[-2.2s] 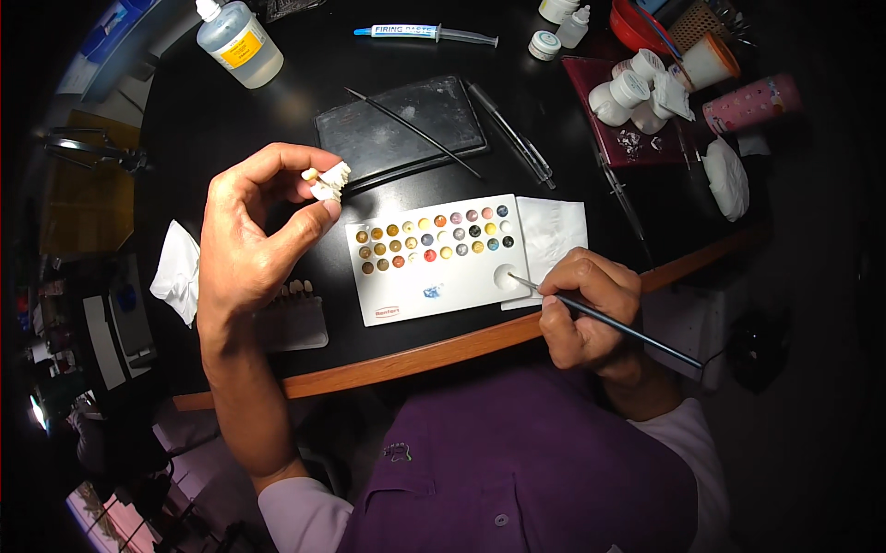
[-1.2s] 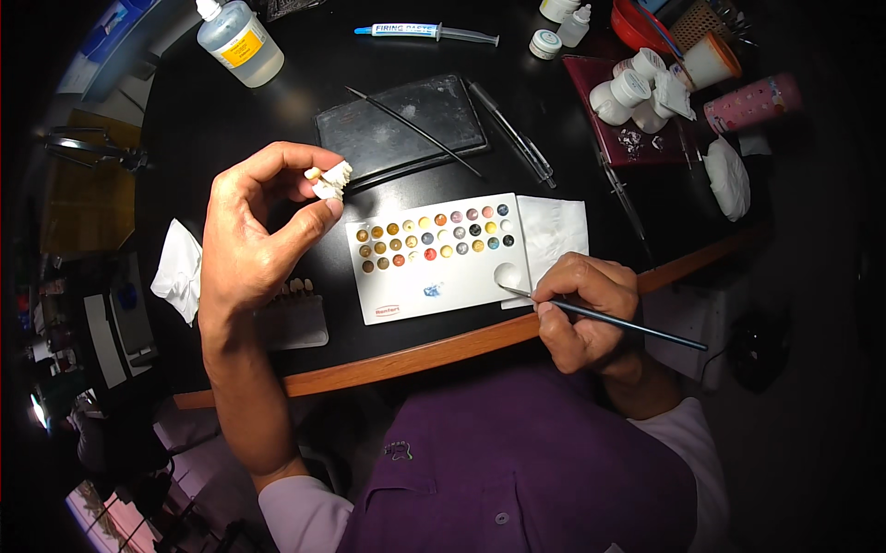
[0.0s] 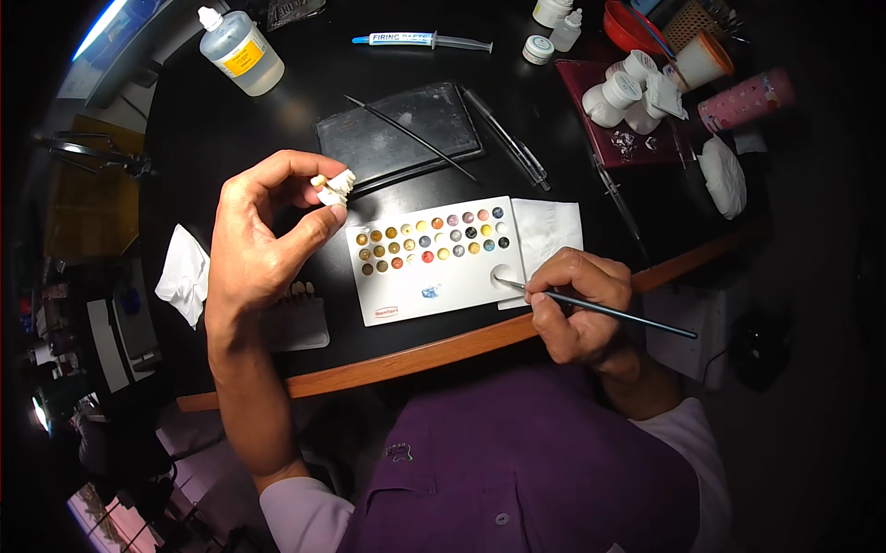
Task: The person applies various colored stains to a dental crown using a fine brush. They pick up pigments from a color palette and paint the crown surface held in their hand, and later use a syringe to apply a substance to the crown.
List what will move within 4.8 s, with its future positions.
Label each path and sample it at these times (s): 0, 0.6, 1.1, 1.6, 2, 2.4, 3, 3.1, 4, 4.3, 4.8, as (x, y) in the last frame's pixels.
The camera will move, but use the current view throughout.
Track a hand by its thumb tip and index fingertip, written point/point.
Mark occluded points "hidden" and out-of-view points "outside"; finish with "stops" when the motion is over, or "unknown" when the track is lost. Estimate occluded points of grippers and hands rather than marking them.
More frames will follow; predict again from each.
fine brush with dark blue handle: (595, 307) (602, 301) (488, 329) (483, 315) (489, 317) (488, 310) (496, 310) (496, 311) (495, 319) stops
dental crown on white pin holder: (334, 187) (353, 203) (379, 243) (373, 245) (376, 249) (381, 245) (392, 242) stops
left hand: (336, 212)/(342, 176) (355, 230)/(362, 187) (366, 276)/(386, 212) (359, 285)/(392, 219) (371, 280)/(389, 232) (375, 273)/(385, 230) (382, 255)/(391, 232) (381, 255)/(391, 233) (384, 250)/(389, 241) stops
right hand: (544, 290)/(541, 282) (552, 284)/(547, 269) (422, 280)/(431, 276) (425, 269)/(434, 269) (437, 268)/(431, 266) (442, 260)/(433, 257) (431, 258)/(436, 255) (431, 259)/(437, 256) (435, 262)/(434, 259) (434, 259)/(432, 261) (434, 264)/(443, 264)

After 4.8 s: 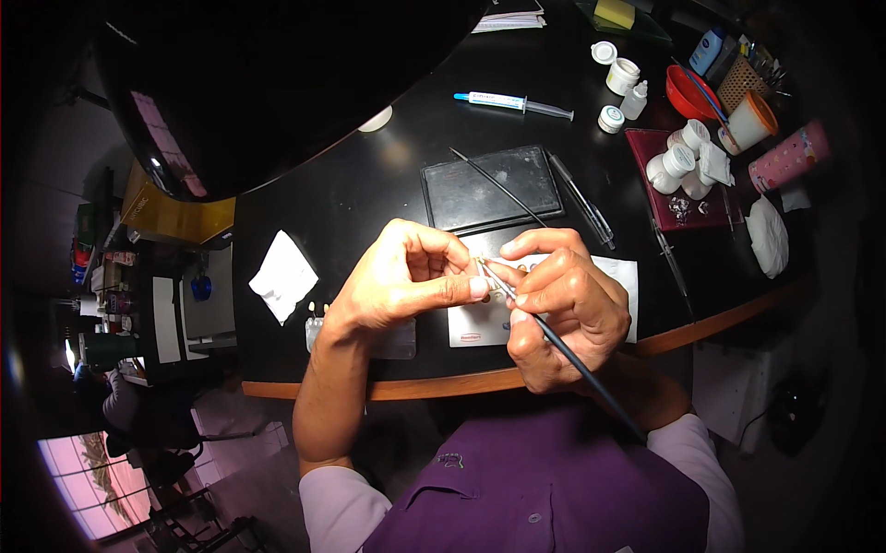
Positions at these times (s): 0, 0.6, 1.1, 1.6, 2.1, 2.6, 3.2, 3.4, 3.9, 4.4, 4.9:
fine brush with dark blue handle: (562, 347) (559, 341) (558, 344) (570, 343) (551, 344) (559, 353) (554, 360) (555, 358) (552, 356) (552, 356) (561, 367)
dental crown on white pin holder: (490, 281) (484, 281) (485, 281) (481, 285) (465, 293) (468, 298) (467, 300) (468, 298) (467, 297) (467, 297) (458, 304)
left hand: (479, 285)/(481, 276) (470, 288)/(478, 274) (471, 285)/(477, 277) (468, 296)/(477, 277) (449, 323)/(484, 279) (448, 324)/(484, 282) (444, 324)/(481, 282) (444, 324)/(483, 280) (443, 322)/(481, 279) (444, 320)/(480, 278) (437, 328)/(476, 289)
right hand: (520, 301)/(529, 301) (516, 295)/(526, 298) (522, 300)/(524, 299) (523, 306)/(538, 304) (511, 320)/(519, 316) (513, 323)/(521, 322) (502, 330)/(512, 329) (503, 331)/(516, 328) (499, 329)/(514, 325) (504, 327)/(516, 325) (511, 329)/(519, 330)

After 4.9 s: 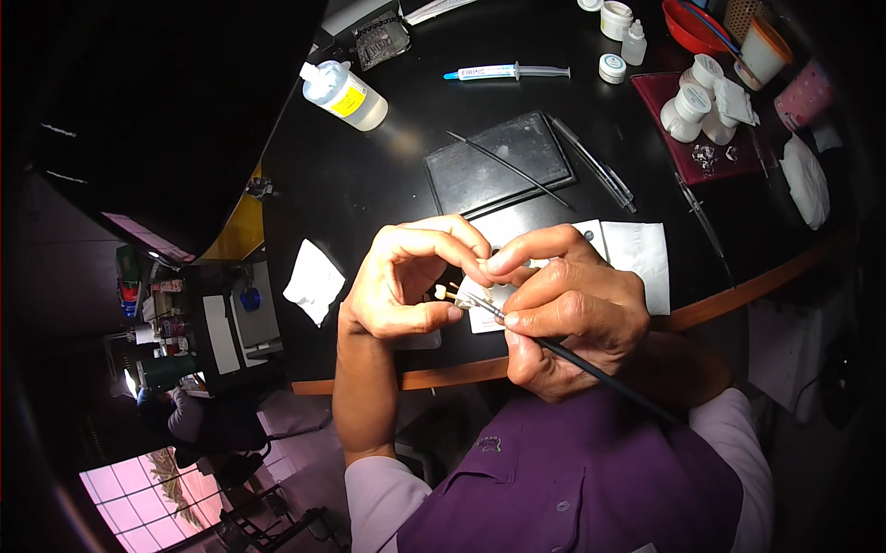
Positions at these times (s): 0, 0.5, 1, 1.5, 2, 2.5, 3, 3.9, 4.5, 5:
fine brush with dark blue handle: (568, 355) (555, 363) (554, 360) (589, 327) (671, 318) (668, 345) (658, 345) (659, 347) (655, 343) (542, 363)
dental crown on white pin holder: (467, 293) (467, 295) (467, 294) (464, 297) (451, 305) (421, 254) (412, 246) (422, 250) (434, 255) (452, 283)
left hand: (450, 319)/(481, 276) (447, 321)/(478, 278) (451, 320)/(479, 275) (448, 320)/(479, 278) (438, 320)/(467, 287) (412, 276)/(431, 233) (404, 267)/(419, 222) (413, 271)/(430, 228) (426, 276)/(442, 232) (438, 305)/(459, 263)
right hand: (514, 316)/(516, 320) (481, 344)/(499, 329) (487, 336)/(502, 326) (523, 316)/(537, 304) (652, 311)/(661, 303) (634, 319)/(638, 318) (623, 317)/(629, 316) (620, 320)/(628, 321) (620, 316)/(627, 313) (494, 328)/(493, 325)

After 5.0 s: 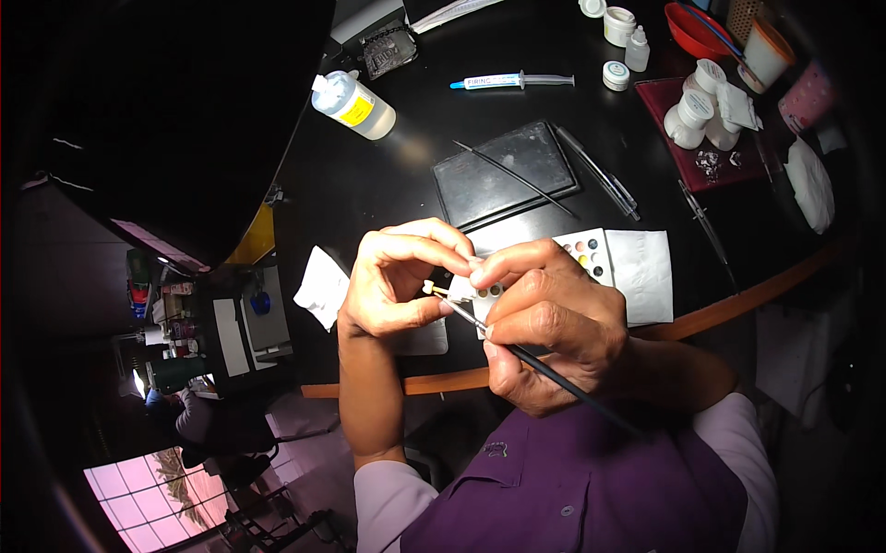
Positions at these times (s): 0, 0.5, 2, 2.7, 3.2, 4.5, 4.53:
fine brush with dark blue handle: (543, 368) (534, 360) (539, 357) (542, 357) (543, 352) (553, 342) (552, 341)
left hand: (444, 310)/(463, 269) (446, 311)/(468, 267) (446, 308)/(472, 266) (450, 309)/(472, 266) (455, 312)/(476, 265) stops
right hand: (496, 333)/(494, 330) (487, 326)/(487, 325) (498, 324)/(502, 325) (500, 321)/(502, 322) (497, 320)/(502, 317) (510, 306)/(511, 303) (511, 305)/(511, 302)

